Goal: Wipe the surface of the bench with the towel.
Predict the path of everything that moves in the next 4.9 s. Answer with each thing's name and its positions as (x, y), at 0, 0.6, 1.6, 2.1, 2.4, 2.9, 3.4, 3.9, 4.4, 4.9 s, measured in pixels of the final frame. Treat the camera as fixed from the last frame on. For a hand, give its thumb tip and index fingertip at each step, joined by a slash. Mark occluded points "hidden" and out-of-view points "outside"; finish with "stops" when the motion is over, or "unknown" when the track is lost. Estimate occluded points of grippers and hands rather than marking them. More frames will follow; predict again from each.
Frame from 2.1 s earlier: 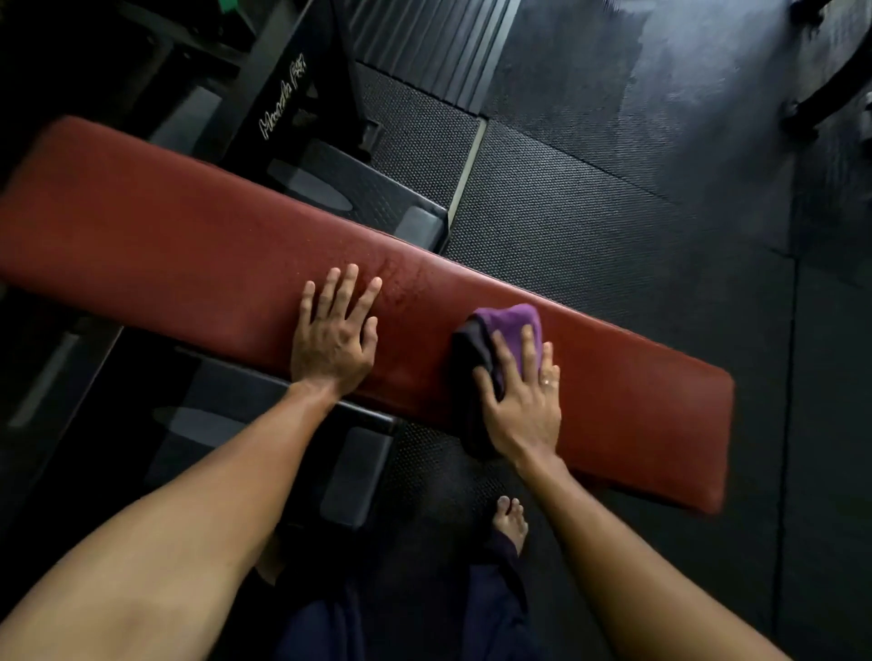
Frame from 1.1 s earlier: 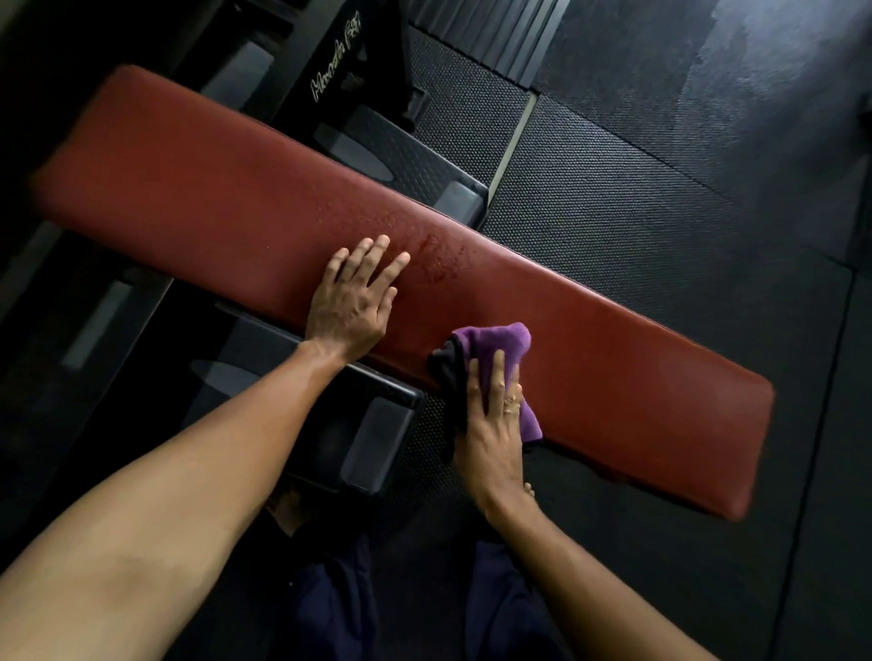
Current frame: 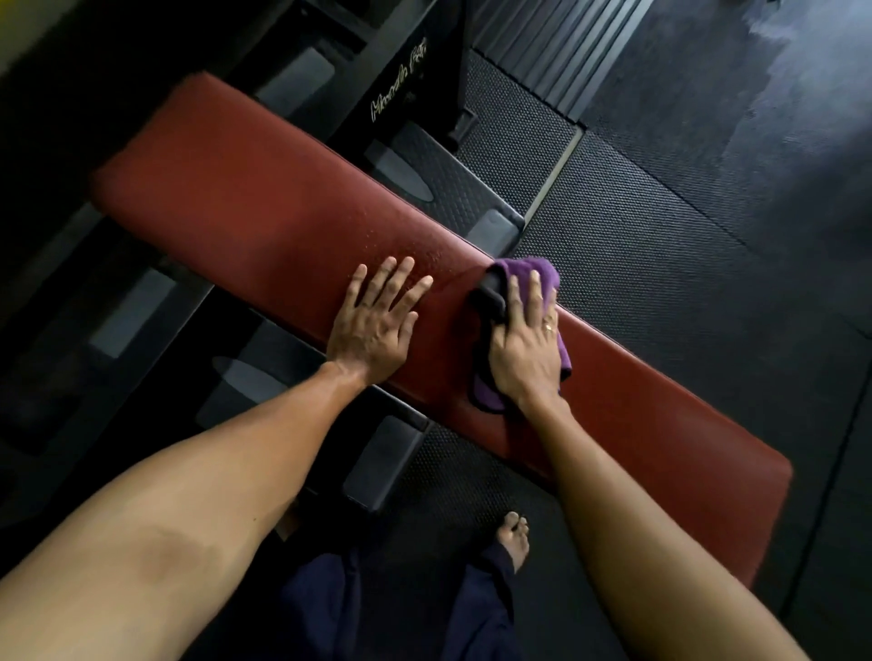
purple and black towel: (520, 324) (495, 285) (472, 253) (502, 272) (465, 245) (470, 266) (467, 284) (407, 319) (349, 293) (351, 291)
left hand: (409, 311)/(421, 274) (408, 310)/(409, 266) (376, 221)/(378, 185) (376, 221)/(372, 177) (374, 221)/(372, 178) (376, 225)/(375, 180) (372, 227)/(378, 189) (321, 247)/(328, 204) (301, 258)/(312, 218) (294, 258)/(305, 218)
right hand: (500, 333)/(518, 287) (479, 289)/(496, 243) (424, 231)/(434, 193) (472, 267)/(491, 248) (416, 233)/(440, 211) (447, 250)/(472, 238) (456, 265)/(475, 235) (389, 353)/(391, 303) (321, 331)/(337, 280) (306, 301)/(339, 251)

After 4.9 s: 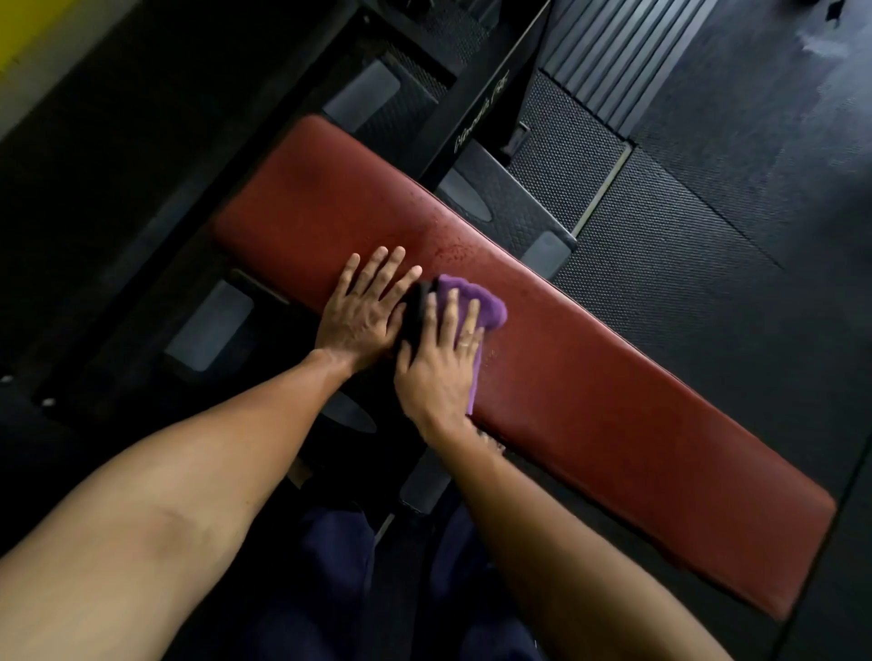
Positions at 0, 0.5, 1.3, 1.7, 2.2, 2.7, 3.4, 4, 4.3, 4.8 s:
purple and black towel: (451, 335) (488, 354) (436, 340) (460, 348) (478, 325) (469, 273) (461, 261) (460, 254) (435, 232) (448, 238)
left hand: (396, 300)/(409, 263) (399, 301)/(410, 264) (395, 299)/(408, 263) (395, 301)/(409, 263) (396, 298)/(399, 255) (387, 241)/(392, 205) (372, 214)/(377, 179) (366, 210)/(368, 165) stops
right hand: (409, 343)/(440, 297) (434, 351)/(475, 312) (395, 376)/(417, 310) (415, 362)/(441, 314) (461, 328)/(478, 282) (451, 269)/(469, 225) (436, 255)/(457, 213) (436, 216)/(459, 200) (397, 180)/(407, 166) (421, 201)/(433, 185)

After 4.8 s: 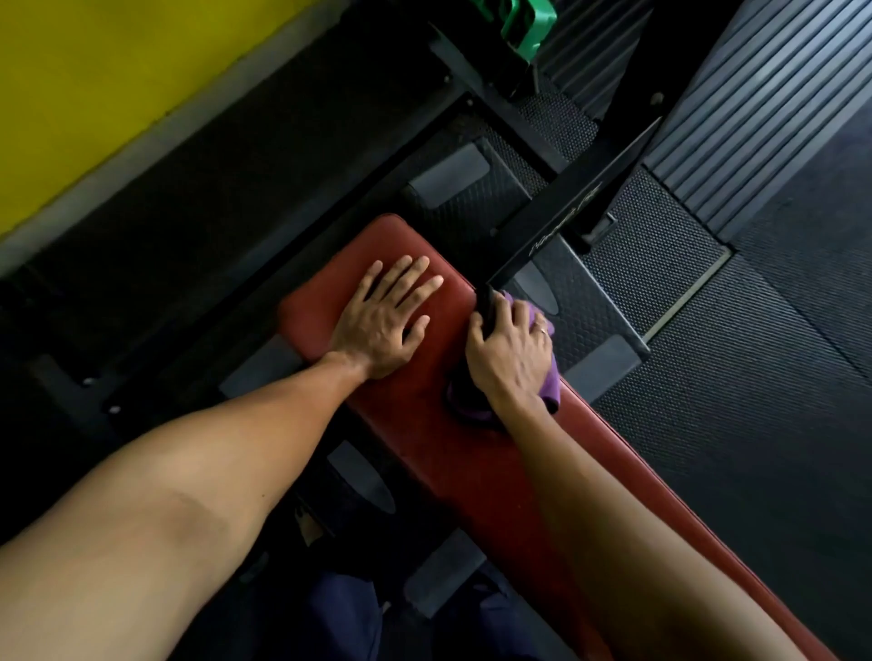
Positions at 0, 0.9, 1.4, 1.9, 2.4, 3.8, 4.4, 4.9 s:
purple and black towel: (501, 356) (469, 367) (418, 392) (394, 399) (407, 395) (429, 297) (427, 292) (396, 254)
left hand: (420, 316)/(432, 274) (393, 319)/(399, 280) (360, 331)/(368, 292) (347, 345)/(352, 308) (346, 346)/(350, 310) (352, 297)/(326, 270) stops
right hand: (480, 316)/(497, 297) (431, 376)/(443, 327) (382, 414)/(393, 360) (359, 424)/(373, 367) (363, 406)/(373, 361) (396, 313)/(372, 277) (396, 303)/(378, 266) (333, 261)/(339, 239)

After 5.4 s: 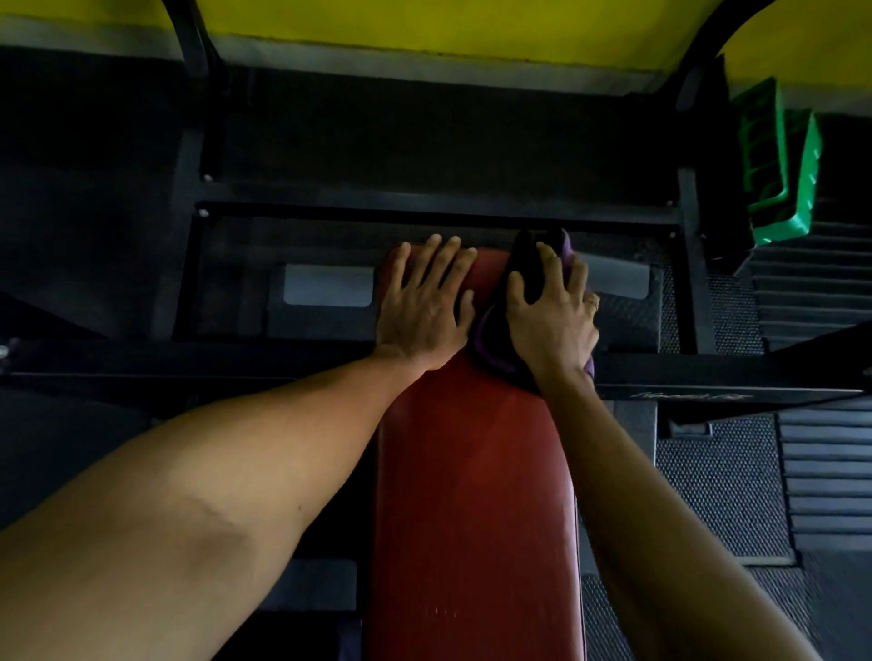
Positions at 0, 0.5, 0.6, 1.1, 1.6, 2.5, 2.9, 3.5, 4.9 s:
purple and black towel: (534, 308) (529, 295) (525, 316) (467, 290) (456, 286) (473, 284) (468, 333) (463, 379) (451, 519)
left hand: (467, 291)/(462, 250) (459, 285)/(448, 246) (452, 286)/(442, 248) (438, 331)/(405, 286) (414, 342)/(388, 299) (411, 337)/(388, 296) (406, 337)/(389, 296) (375, 345)/(380, 305) (302, 472)/(312, 421)
right hand: (512, 278)/(543, 248) (483, 276)/(493, 244) (475, 314)/(479, 273) (425, 285)/(425, 243) (412, 278)/(411, 234) (429, 269)/(436, 233) (432, 344)/(432, 294) (419, 383)/(457, 331) (434, 556)/(406, 482)

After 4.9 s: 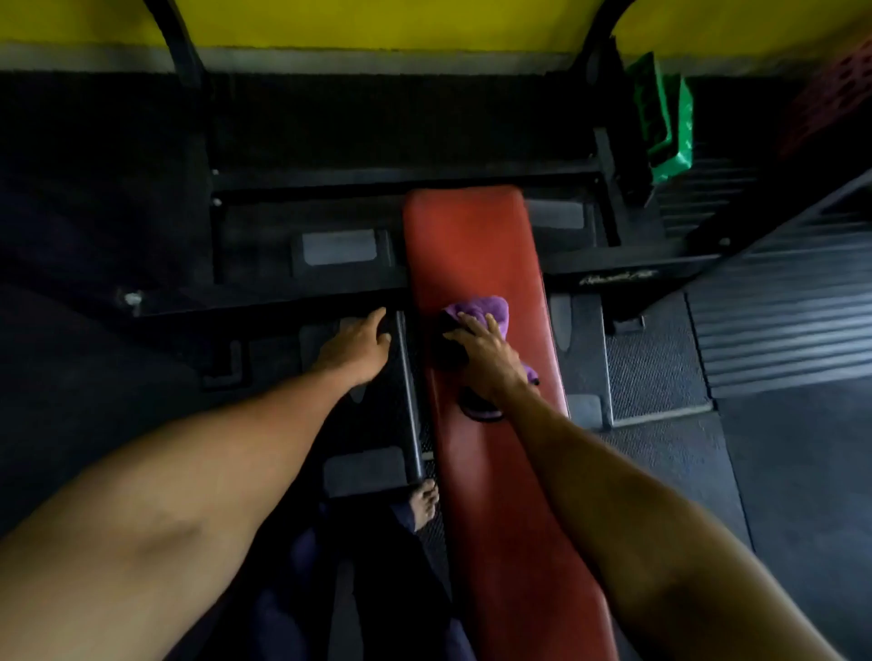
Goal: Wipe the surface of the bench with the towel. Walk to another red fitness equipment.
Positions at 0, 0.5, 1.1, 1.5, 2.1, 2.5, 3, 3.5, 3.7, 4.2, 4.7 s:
purple and black towel: (481, 349) (586, 441) outside outside hidden hidden hidden hidden hidden outside outside
left hand: (387, 331)/(381, 308) (493, 334)/(486, 310) (635, 652)/(627, 574) outside unknown
right hand: (474, 370)/(449, 335) (576, 440)/(554, 378) outside outside unknown

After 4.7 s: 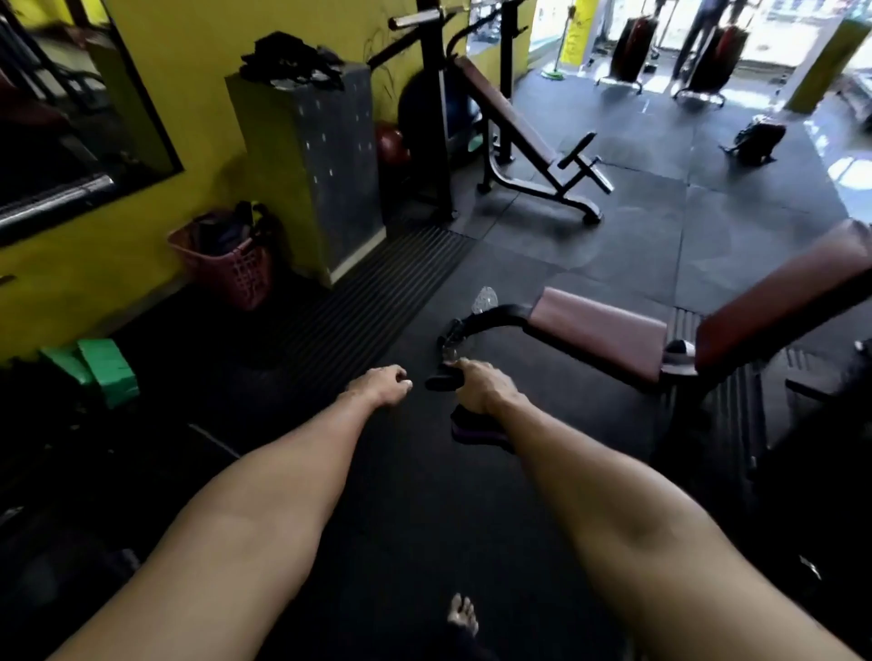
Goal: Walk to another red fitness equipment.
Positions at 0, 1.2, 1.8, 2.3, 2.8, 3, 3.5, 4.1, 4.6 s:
purple and black towel: (471, 405) (433, 198) (461, 156) (492, 146) (550, 132) (576, 132) (634, 127) (691, 148) (738, 160)
left hand: (410, 380)/(403, 372) (401, 191)/(399, 196) (438, 147)/(437, 152) (483, 131)/(483, 138) (545, 122)/(546, 129) (573, 119)/(577, 126) (651, 106)/(658, 114) (721, 137)/(730, 148) (780, 152)/(787, 166)
right hand: (463, 391)/(451, 364) (430, 187)/(428, 183) (459, 147)/(460, 146) (498, 135)/(501, 134) (557, 123)/(564, 123) (583, 123)/(593, 124) (645, 115)/(662, 118) (706, 136)/(726, 141) (756, 150)/(774, 156)

